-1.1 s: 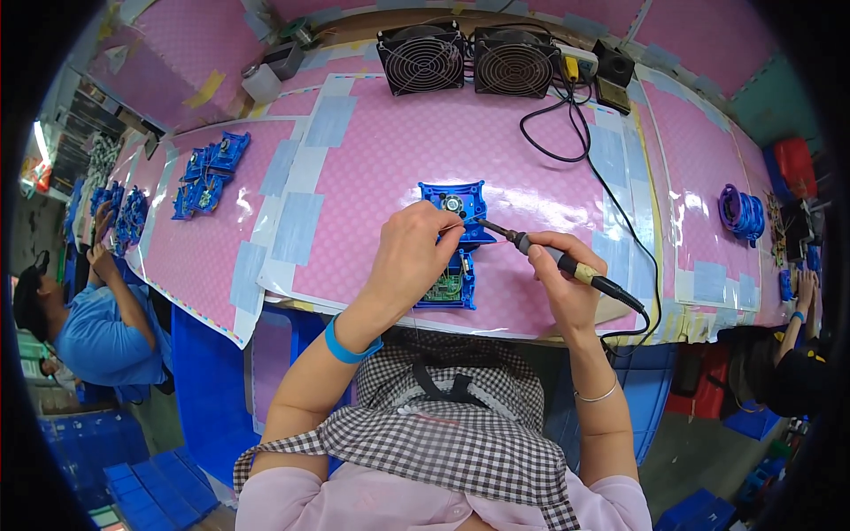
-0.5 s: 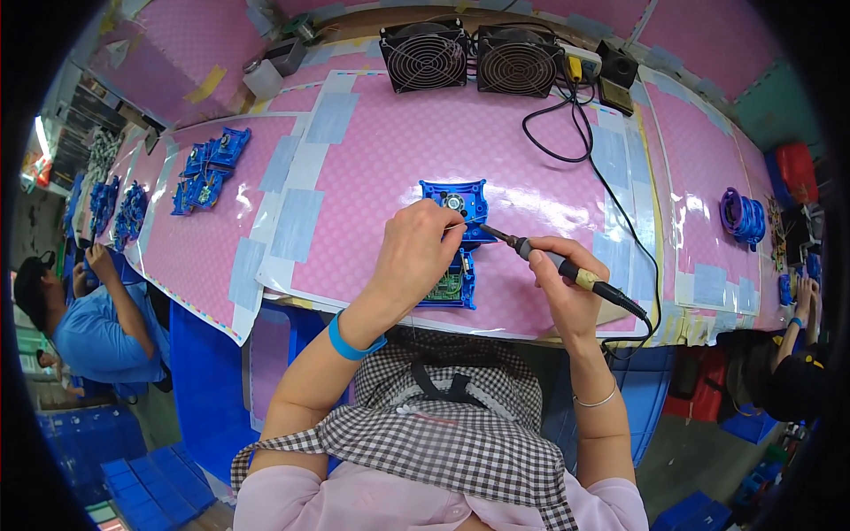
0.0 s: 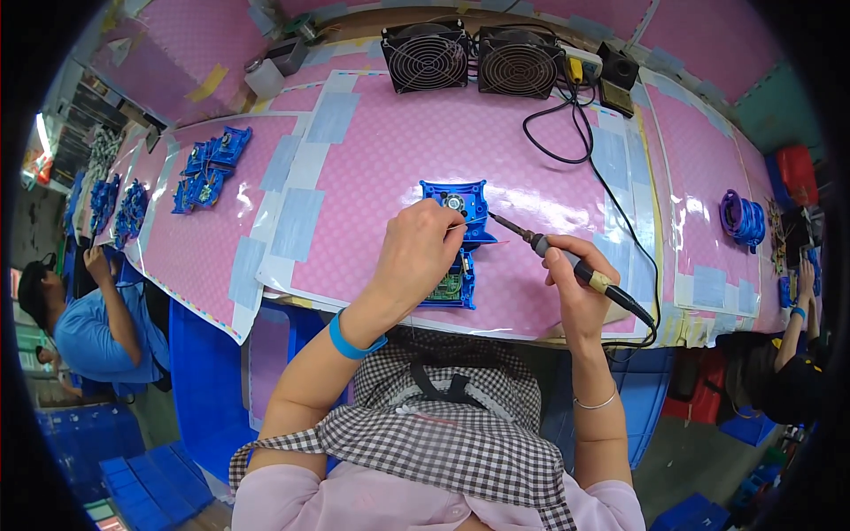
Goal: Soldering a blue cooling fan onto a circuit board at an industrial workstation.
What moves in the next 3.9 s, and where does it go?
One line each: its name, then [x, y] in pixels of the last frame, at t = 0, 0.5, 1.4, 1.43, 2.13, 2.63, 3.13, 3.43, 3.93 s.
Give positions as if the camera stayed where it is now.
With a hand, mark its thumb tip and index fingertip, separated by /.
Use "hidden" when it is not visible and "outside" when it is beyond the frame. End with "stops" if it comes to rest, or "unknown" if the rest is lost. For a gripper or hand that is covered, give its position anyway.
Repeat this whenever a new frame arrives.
soldering iron: [574, 263] [585, 267] [546, 265] [546, 265] [573, 261] [494, 274] [333, 203] [709, 222] [719, 233]
blue plastic housing with circuit board: [456, 244] [456, 244] [456, 244] [456, 244] [456, 244] [442, 246] [239, 188] stops
thin solder wire: [460, 226] [460, 224] [444, 218] [444, 219] [443, 221] [346, 290] [327, 327] [356, 318] [379, 335]
left hand: [460, 228]/[456, 222] [458, 228]/[456, 222] [441, 224]/[439, 212] [441, 224]/[440, 212] [444, 223]/[442, 211] [342, 221]/[347, 225] [279, 281]/[288, 280] [291, 256]/[302, 252] [327, 263]/[341, 265]
right hand: [550, 251]/[551, 237] [564, 254]/[566, 238] [519, 256]/[520, 245] [517, 256]/[517, 245] [553, 248]/[553, 229] [468, 311]/[488, 279] [299, 226]/[321, 199] [681, 186]/[700, 199] [710, 218]/[725, 226]

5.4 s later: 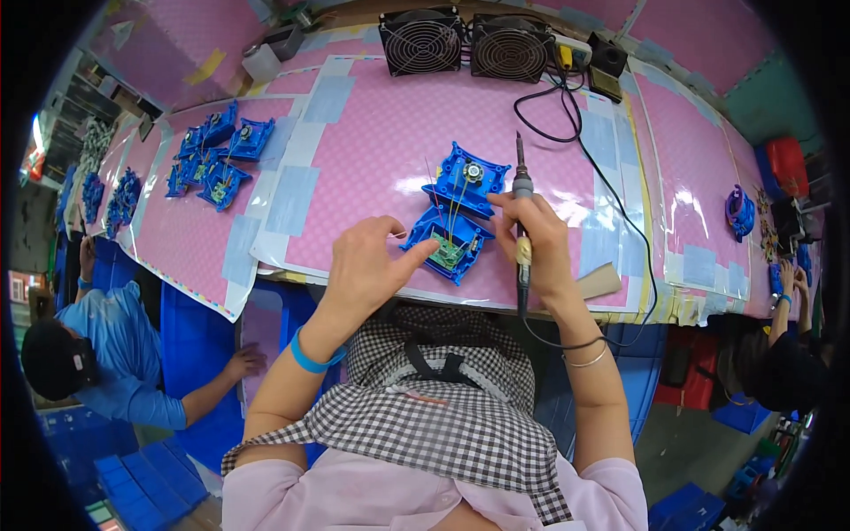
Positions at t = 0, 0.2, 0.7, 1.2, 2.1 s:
soldering iron: [523, 223] [521, 224] [579, 243] [553, 260] [546, 260]
thin solder wire: [401, 238] [408, 257] [399, 249] [446, 202] [454, 200]
left hand: [422, 239]/[395, 232] [426, 261]/[399, 269] [421, 256]/[400, 259] [434, 209]/[436, 200] [440, 203]/[442, 196]
right hand: [499, 225]/[515, 222] [502, 228]/[511, 224] [549, 234]/[553, 234] [532, 249]/[529, 232] [525, 248]/[521, 234]

